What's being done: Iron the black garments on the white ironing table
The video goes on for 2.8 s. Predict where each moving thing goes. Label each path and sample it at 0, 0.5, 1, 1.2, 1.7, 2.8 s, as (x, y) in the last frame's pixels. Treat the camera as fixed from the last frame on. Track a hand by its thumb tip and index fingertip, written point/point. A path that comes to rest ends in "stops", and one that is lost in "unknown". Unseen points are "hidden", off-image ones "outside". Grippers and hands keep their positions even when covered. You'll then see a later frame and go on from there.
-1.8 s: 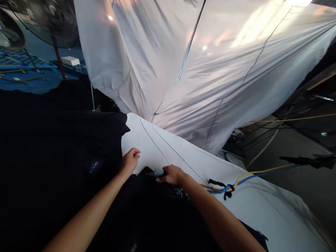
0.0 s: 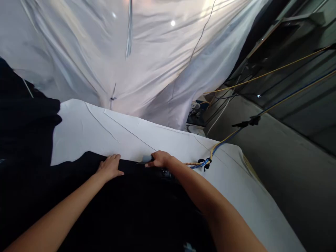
black steam iron with grey-tipped handle: (155, 167) (195, 181) (176, 173) (165, 169) (200, 183) (223, 189)
black GUESS garment: (139, 213) (140, 214) (148, 216) stops
left hand: (123, 172)/(121, 160) (118, 168)/(122, 161) (139, 168)/(135, 164) (135, 167)/(135, 163) (143, 170)/(135, 165) (134, 172)/(129, 161)
right hand: (146, 167)/(152, 162) (188, 180)/(190, 175) (166, 174)/(170, 168) (154, 170)/(160, 164) (189, 181)/(193, 176) (208, 170)/(209, 166)

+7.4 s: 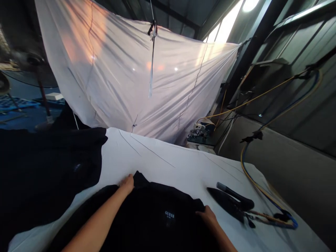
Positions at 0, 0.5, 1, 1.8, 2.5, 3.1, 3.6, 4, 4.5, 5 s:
black steam iron with grey-tipped handle: (232, 202) (232, 202) (232, 202) (232, 202) (232, 202) (232, 202) (232, 202) (229, 202) (214, 191) (193, 184)
black GUESS garment: (150, 224) (145, 198) (149, 190) (197, 207) (187, 186) (179, 190) stops
right hand: (198, 210)/(202, 208) (198, 189)/(202, 188) (199, 192)/(196, 188) (204, 189)/(205, 189) (190, 187)/(189, 184) (184, 197)/(184, 185) (184, 197)/(182, 186) (227, 196)/(226, 193) (205, 184)/(209, 185) (185, 181)/(189, 181)

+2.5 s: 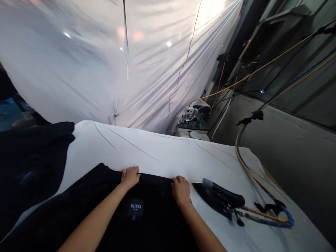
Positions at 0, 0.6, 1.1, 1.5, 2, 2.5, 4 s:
black steam iron with grey-tipped handle: (219, 199) (219, 199) (219, 199) (218, 199) (199, 189) (175, 183) (180, 187)
black GUESS garment: (134, 220) (112, 237) stops
left hand: (138, 174)/(138, 174) (154, 195)/(153, 177) (156, 201)/(157, 182) (158, 200)/(158, 181) (153, 200)/(149, 177) (142, 174)/(144, 172) (155, 209)/(147, 183)
right hand: (174, 184)/(173, 179) (166, 195)/(168, 181) (166, 196)/(165, 182) (215, 193)/(215, 188) (189, 183)/(195, 181) (165, 180)/(172, 177) (171, 179)/(178, 178)

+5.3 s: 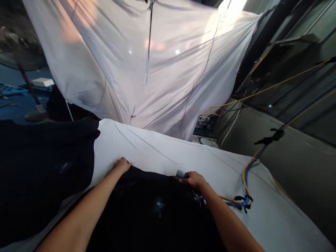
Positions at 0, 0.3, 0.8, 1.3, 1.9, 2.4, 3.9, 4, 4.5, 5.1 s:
black steam iron with grey-tipped handle: (189, 185) (182, 182) (171, 178) (153, 175) (151, 176) (156, 169) (127, 172) (125, 173) (125, 173) (150, 171)
black GUESS garment: (147, 217) (139, 212) (138, 204) (133, 203) (136, 199) (135, 197) (123, 195) (123, 195) (123, 195) (133, 201)
left hand: (132, 163)/(128, 162) (121, 162)/(121, 164) (120, 164)/(121, 167) (122, 162)/(123, 163) (134, 163)/(133, 165) (129, 164)/(129, 165) (98, 155)/(100, 157) (95, 156)/(97, 158) (92, 156)/(94, 159) (120, 160)/(119, 161)
right hand: (181, 180)/(186, 179) (174, 178)/(179, 177) (163, 176)/(169, 174) (145, 176)/(153, 171) (145, 179)/(151, 174) (148, 168)/(155, 166) (120, 178)/(129, 170) (117, 179)/(126, 171) (114, 179)/(126, 172) (142, 172)/(150, 169)

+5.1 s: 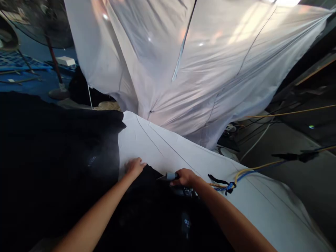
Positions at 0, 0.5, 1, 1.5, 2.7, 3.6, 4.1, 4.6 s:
black steam iron with grey-tipped handle: (178, 185) (174, 178) (157, 175) (165, 186) (217, 208) (192, 197) (219, 212) (258, 227)
black GUESS garment: (163, 218) (163, 218) (159, 221) (159, 221) (175, 240) (170, 238) stops
left hand: (145, 163)/(143, 163) (143, 163)/(142, 165) (135, 152)/(137, 149) (136, 156)/(139, 155) (165, 176)/(162, 179) (154, 209)/(149, 180) (172, 193)/(169, 185) (173, 187)/(175, 186)
right hand: (171, 185)/(177, 181) (165, 175)/(170, 171) (148, 177)/(153, 169) (156, 189)/(161, 181) (205, 203)/(208, 199) (181, 199)/(182, 189) (210, 214)/(209, 204) (245, 211)/(247, 208)

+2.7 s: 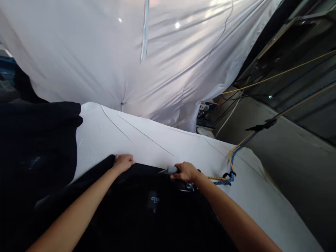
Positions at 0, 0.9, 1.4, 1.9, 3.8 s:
black steam iron with grey-tipped handle: (180, 178) (152, 173) (181, 181) (218, 185) (231, 200)
black GUESS garment: (144, 216) (146, 215) (146, 215) (146, 215) (154, 187)
left hand: (134, 161)/(132, 164) (121, 194)/(116, 168) (140, 175)/(138, 168) (142, 169)/(146, 168) unknown
right hand: (171, 177)/(177, 172) (145, 178)/(150, 169) (175, 185)/(178, 176) (209, 175)/(212, 172) (168, 184)/(169, 167)

